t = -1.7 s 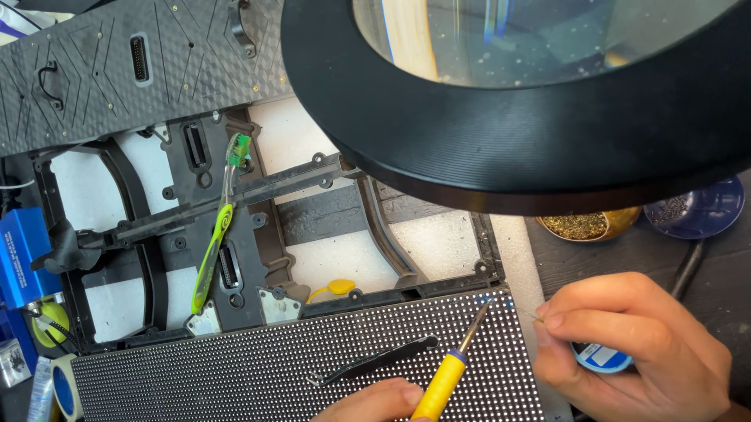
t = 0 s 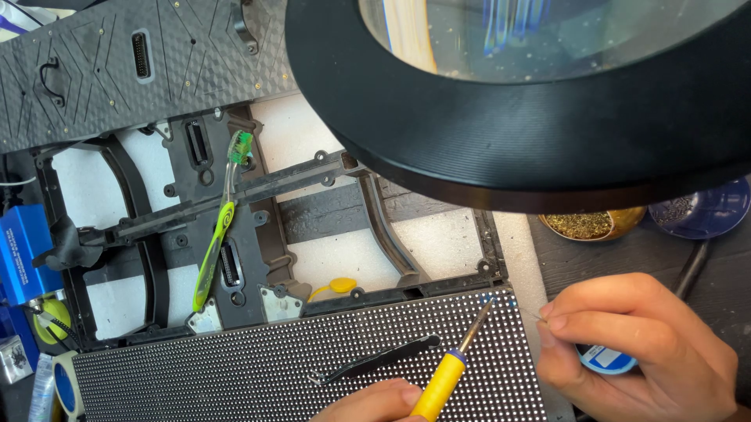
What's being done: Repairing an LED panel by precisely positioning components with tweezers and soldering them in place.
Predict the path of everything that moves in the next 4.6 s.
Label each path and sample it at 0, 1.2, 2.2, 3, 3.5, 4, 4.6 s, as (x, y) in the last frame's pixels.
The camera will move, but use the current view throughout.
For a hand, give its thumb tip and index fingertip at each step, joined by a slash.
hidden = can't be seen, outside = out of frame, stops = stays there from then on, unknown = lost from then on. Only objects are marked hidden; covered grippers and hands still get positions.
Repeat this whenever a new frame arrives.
yellow and blue soldering iron: (440, 386) (443, 383) (442, 385) (442, 387) (434, 413) outside outside
small blue spool of solder wire: (607, 353) (608, 355) (609, 355) (622, 348) (596, 305) (689, 372) (689, 354)
left hand: outside/(422, 387) outside/(425, 392) outside/(423, 390) (422, 395)/(431, 421) outside outside outside
right hand: (535, 328)/(552, 319) (533, 338)/(554, 321) (532, 334)/(554, 321) (543, 316)/(566, 309) (576, 324)/(585, 293) outside/(675, 377) outside/(721, 411)

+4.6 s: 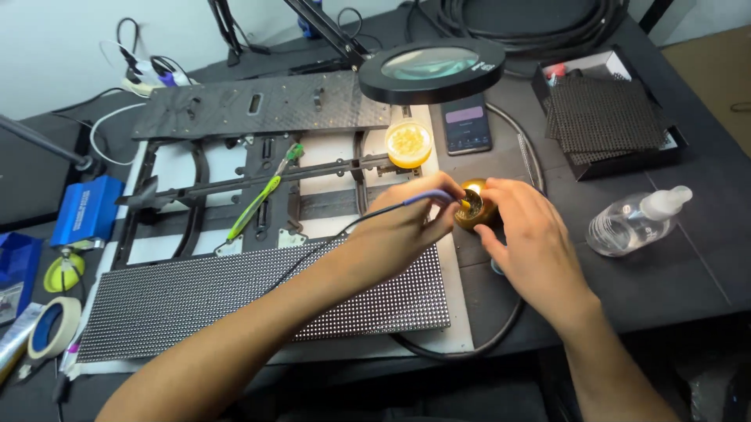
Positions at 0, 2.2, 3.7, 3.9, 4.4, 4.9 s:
yellow and blue soldering iron: (440, 195) outside hidden hidden hidden hidden
black tweezers: (347, 272) (347, 272) (359, 203) (364, 222) (363, 238) (363, 244)
left hand: (458, 205)/(459, 200) outside (353, 198)/(360, 191) (358, 215)/(370, 207) (368, 210)/(376, 207) (375, 217)/(382, 207)
right hand: (482, 232)/(481, 196) (479, 270)/(466, 256) (442, 229)/(436, 211) (439, 225)/(433, 211) (492, 205)/(501, 209) (460, 231)/(459, 224)

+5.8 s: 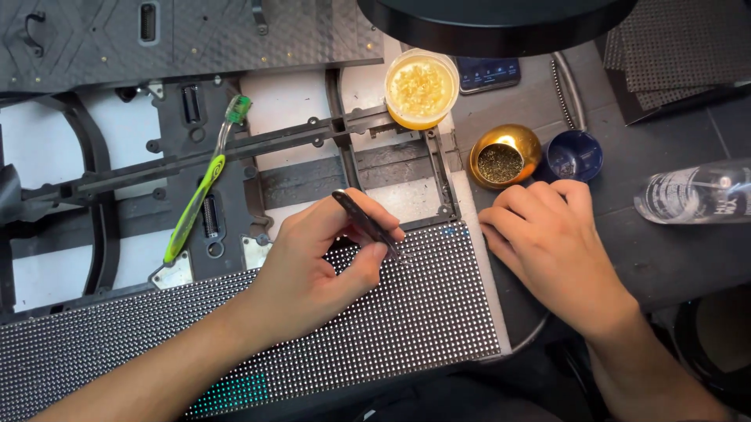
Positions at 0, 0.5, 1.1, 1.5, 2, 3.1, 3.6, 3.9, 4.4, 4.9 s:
black tweezers: (367, 223) (368, 211) (364, 211) (395, 195) (432, 231) (459, 245) (473, 238) (474, 240) (466, 258) (461, 246)
left hand: (379, 248)/(394, 231) (375, 253)/(388, 232) (378, 252)/(392, 231) (421, 242)/(433, 225) (449, 201)/(454, 177) (436, 201)/(436, 180) (427, 201)/(422, 182) (427, 199)/(418, 180) (425, 205)/(422, 192) (424, 201)/(426, 180)
right hand: (480, 226)/(484, 222) (489, 229)/(490, 219) (501, 222)/(505, 224) (522, 226)/(544, 231) (498, 219)/(559, 161) (480, 227)/(535, 163) (473, 228)/(527, 169) stops

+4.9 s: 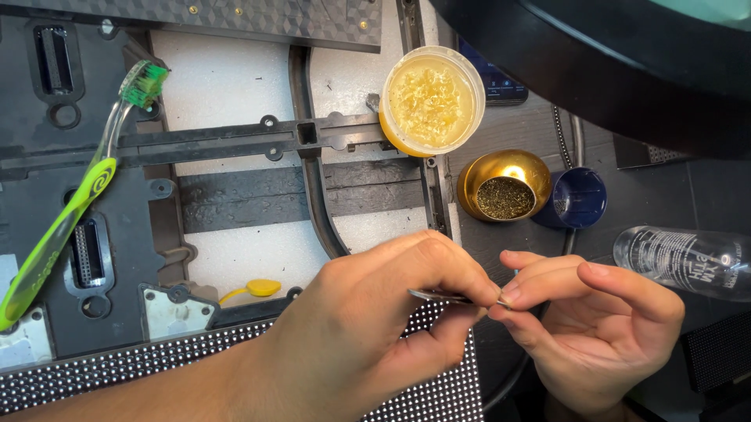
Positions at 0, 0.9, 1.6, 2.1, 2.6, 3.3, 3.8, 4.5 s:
black tweezers: (452, 298) (456, 304) (453, 291) (450, 281) (441, 267) (439, 263) (454, 340) (450, 304)
left hand: (473, 313)/(490, 293) (480, 309)/(496, 298) (476, 308)/(489, 286) (468, 297)/(480, 282) (465, 296)/(472, 277) (465, 291)/(475, 270) (502, 364)/(542, 374) (530, 364)/(560, 314)
right hand: (507, 318)/(598, 270) (507, 320)/(597, 268) (502, 315)/(593, 265) (502, 318)/(583, 265) (499, 316)/(589, 260) (492, 269)/(517, 244) (518, 331)/(518, 322) unknown

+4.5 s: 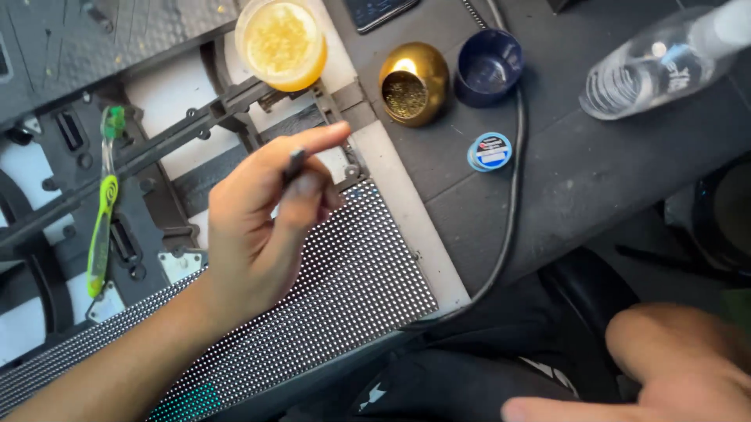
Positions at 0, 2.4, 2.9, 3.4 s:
black tweezers: (293, 168) (225, 285) stops
left hand: (309, 174)/(340, 132) outside outside outside

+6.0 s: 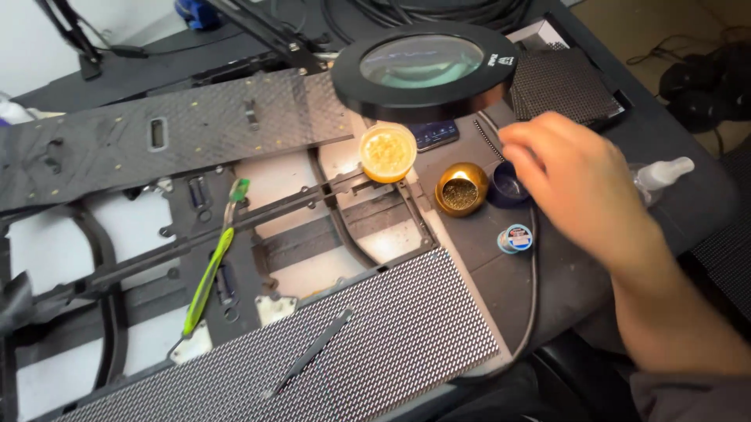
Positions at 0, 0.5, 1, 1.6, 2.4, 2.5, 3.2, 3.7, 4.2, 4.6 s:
black tweezers: (310, 354) (310, 354) (310, 354) (322, 340) (333, 225) (357, 223) (366, 258) (367, 274) (374, 267) (381, 274)
black strip of LED component tape: (487, 136) (493, 155) (494, 158) (451, 218) (425, 230) (418, 233) (421, 246) (435, 239) (445, 247) (441, 247)
right hand: (513, 150)/(503, 144) (492, 151)/(483, 137) (487, 148)/(485, 138) (506, 236)/(522, 233) (462, 257)/(457, 227) (451, 257)/(448, 231) (434, 249)/(432, 247) (442, 248)/(431, 237) (435, 260)/(430, 239) (435, 263)/(429, 242)

